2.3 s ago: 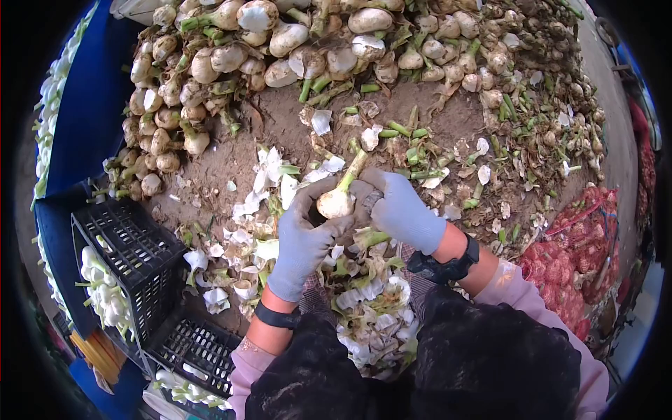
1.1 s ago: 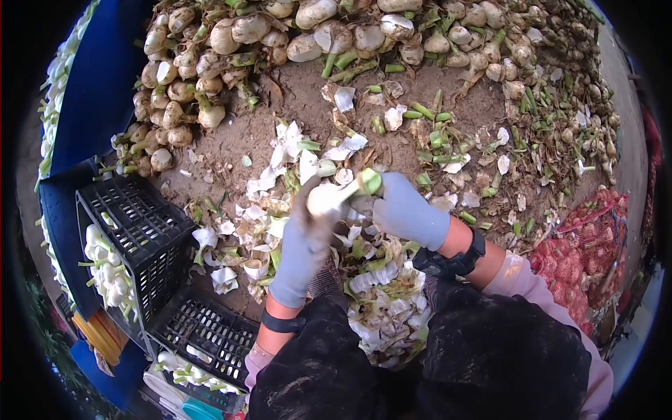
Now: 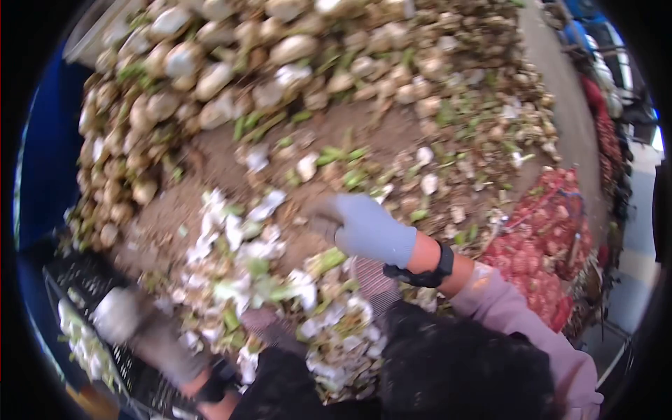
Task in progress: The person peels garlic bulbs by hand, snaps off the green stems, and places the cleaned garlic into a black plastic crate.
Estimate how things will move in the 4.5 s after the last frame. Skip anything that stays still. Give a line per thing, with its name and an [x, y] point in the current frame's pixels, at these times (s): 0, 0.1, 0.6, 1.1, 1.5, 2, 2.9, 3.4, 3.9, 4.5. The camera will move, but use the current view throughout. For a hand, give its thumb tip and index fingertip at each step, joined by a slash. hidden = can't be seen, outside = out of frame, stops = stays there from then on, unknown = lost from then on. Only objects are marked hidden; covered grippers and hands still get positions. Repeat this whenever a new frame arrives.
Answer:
garlic bulb with green stem: [117, 314] [78, 351] hidden hidden hidden hidden hidden hidden hidden hidden
garlic bulb with green stem: [427, 107] [427, 107] [354, 199] [277, 248] [275, 255] [260, 255] [269, 280] [253, 249] [77, 353] hidden
garlic bulb with green stem: hidden hidden [358, 118] [358, 118] [358, 118] [358, 118] [358, 118] [358, 118] [358, 118] [288, 239]
left hand: [121, 318]/[110, 294] [88, 373]/[70, 334] [319, 262]/[303, 218] [294, 260]/[271, 222] [293, 270]/[269, 230] [224, 246]/[260, 226] [243, 263]/[256, 250] [226, 250]/[244, 238] [110, 366]/[88, 334] [296, 251]/[279, 221]
right hand: [317, 225]/[311, 211] [386, 144]/[388, 129] [350, 195]/[344, 185] [298, 238]/[303, 248] [284, 238]/[299, 257] [290, 254]/[293, 238] [315, 270]/[316, 262] [274, 269]/[279, 258] [331, 207]/[328, 192] [289, 219]/[297, 220]

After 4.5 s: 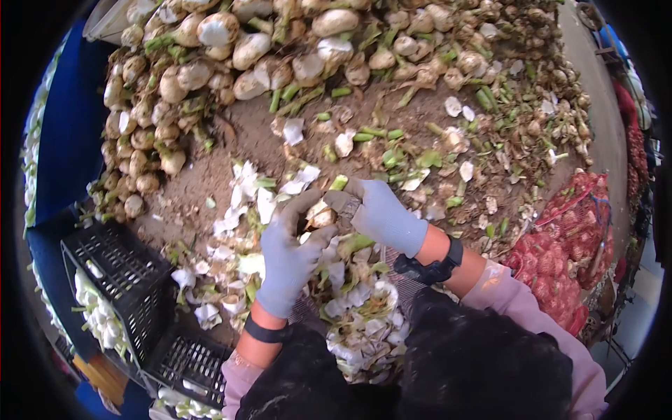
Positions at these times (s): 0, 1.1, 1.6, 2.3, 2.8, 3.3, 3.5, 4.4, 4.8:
garlic bulb with green stem: [320, 215] [306, 248] [315, 250] [105, 334] hidden hidden hidden hidden hidden
garlic bulb with green stem: [428, 71] [428, 71] [428, 71] [381, 148] [343, 209] [317, 221] [311, 215] [302, 225] [304, 236]
left hand: [331, 228]/[315, 196] [290, 232]/[276, 210] [310, 259]/[307, 246] [115, 333]/[104, 286] [345, 226]/[325, 183] [334, 238]/[309, 201] [321, 236]/[295, 200] [314, 239]/[295, 210] [286, 237]/[295, 230]
right hand: [326, 194]/[333, 196] [313, 247]/[317, 231] [337, 223]/[332, 209] [417, 105]/[406, 89] [361, 187]/[352, 185] [328, 214]/[333, 224] [330, 223]/[319, 228] [316, 235]/[313, 226] [316, 249]/[315, 247]

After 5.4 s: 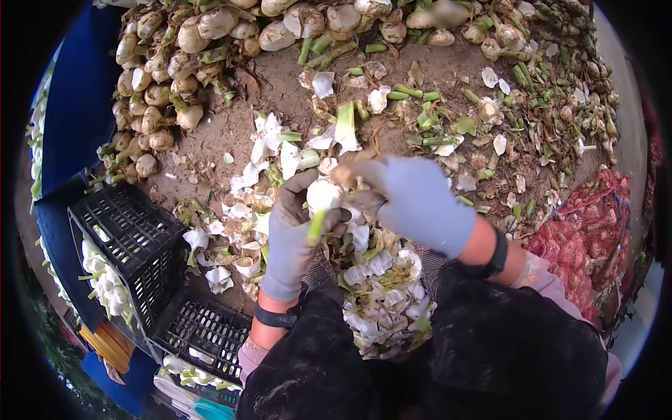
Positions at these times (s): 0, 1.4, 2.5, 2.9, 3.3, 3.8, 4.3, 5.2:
garlic bulb with green stem: [323, 195] [96, 306] hidden hidden hidden hidden hidden hidden
garlic bulb with green stem: hidden hidden [347, 185] [344, 184] [335, 188] [326, 188] [320, 182] [103, 276]
left hand: [339, 207]/[318, 175] [102, 300]/[93, 256] [360, 201]/[343, 163] [357, 202]/[342, 162] [350, 210]/[330, 172] [306, 181]/[318, 156] [319, 183]/[312, 160] [127, 279]/[116, 249]
right hand: [358, 195]/[364, 171] [477, 84]/[481, 71] [360, 167]/[366, 181] [361, 168]/[361, 178] [355, 182]/[345, 179] [359, 185]/[351, 158] [345, 209]/[339, 193] [454, 108]/[454, 85]

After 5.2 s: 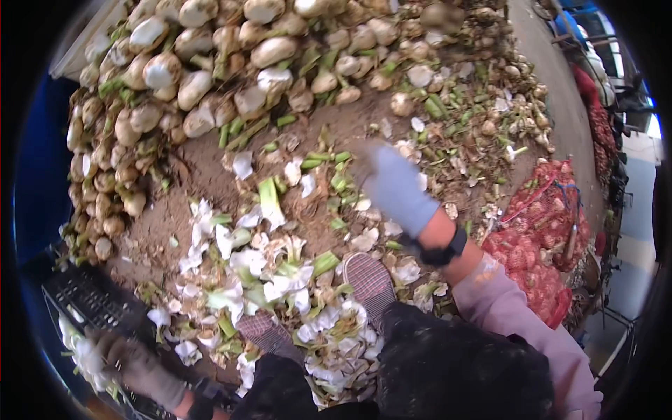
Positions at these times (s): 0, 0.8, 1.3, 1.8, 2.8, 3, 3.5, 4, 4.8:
garlic bulb with green stem: [402, 104] [274, 242] [265, 253] [256, 255] hidden hidden hidden hidden hidden
garlic bulb with green stem: hidden hidden hidden hidden hidden hidden [364, 153] [276, 254] [267, 271]
left hand: [109, 358]/[95, 331] [281, 263]/[252, 227] [233, 262]/[247, 231] [254, 266]/[239, 240] [128, 292]/[140, 247] [159, 257]/[175, 216] [299, 242]/[287, 216] [291, 273]/[270, 231] [268, 286]/[254, 252]
right hand: [360, 168]/[356, 145] [273, 232]/[293, 240] [288, 254]/[296, 241] [275, 275]/[273, 266] [346, 226]/[336, 215] [420, 91]/[427, 84] [375, 169]/[368, 136] [285, 231]/[293, 249] [278, 258]/[278, 249]

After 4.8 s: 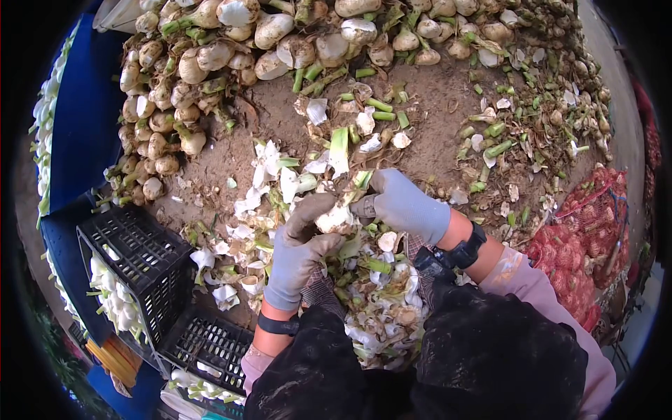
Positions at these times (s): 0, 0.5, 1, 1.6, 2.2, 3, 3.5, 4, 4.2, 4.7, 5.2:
garlic bulb with green stem: [334, 217] [310, 214] [284, 242] [270, 235] [257, 228] [265, 230] [275, 229] [36, 224] hidden hidden hidden
left hand: [334, 232]/[324, 195] [319, 227]/[305, 190] [272, 232]/[272, 208] [278, 247]/[262, 229] [268, 252]/[265, 224] [281, 247]/[278, 243] [293, 247]/[290, 239] [67, 258]/[62, 211] [266, 210]/[267, 182] [334, 130]/[316, 101] [387, 168]/[368, 139]
right hand: [348, 205]/[348, 198] [324, 221]/[318, 215] [313, 249]/[303, 238] [305, 232]/[295, 217] [288, 227]/[275, 207] [309, 209]/[294, 198] [307, 222]/[300, 212] [345, 215]/[347, 199] [308, 191]/[303, 134] [464, 57]/[468, 43] [436, 135]/[429, 103]

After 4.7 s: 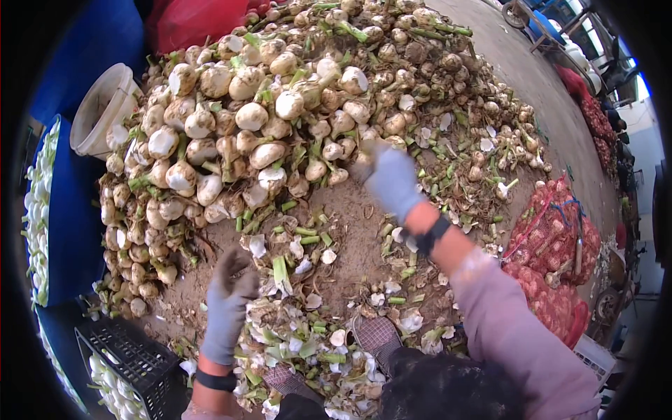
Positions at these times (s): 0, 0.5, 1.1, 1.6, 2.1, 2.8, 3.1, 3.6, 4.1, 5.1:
garlic bulb with green stem: hidden [331, 248] [259, 309] [253, 313] [257, 331] outside hidden hidden hidden hidden
garlic bulb with green stem: hidden [401, 178] [401, 178] [401, 178] [401, 178] [401, 178] [401, 164] [412, 199] [295, 320] [261, 317]
left hand: [260, 277]/[247, 252] [308, 291]/[294, 268] [270, 321]/[253, 291] [262, 323]/[265, 312] [224, 329]/[242, 319] [163, 417]/[148, 409] outside [267, 319]/[259, 301] [304, 327]/[285, 297] [256, 322]/[264, 302]
right hand: [358, 176]/[362, 159] [347, 251]/[335, 229] [276, 300]/[285, 309] [268, 310]/[269, 311] [284, 313]/[279, 298] [335, 283]/[321, 274] [401, 180]/[393, 171] [408, 208]/[401, 200] [290, 309]/[300, 299] [281, 314]/[275, 293]

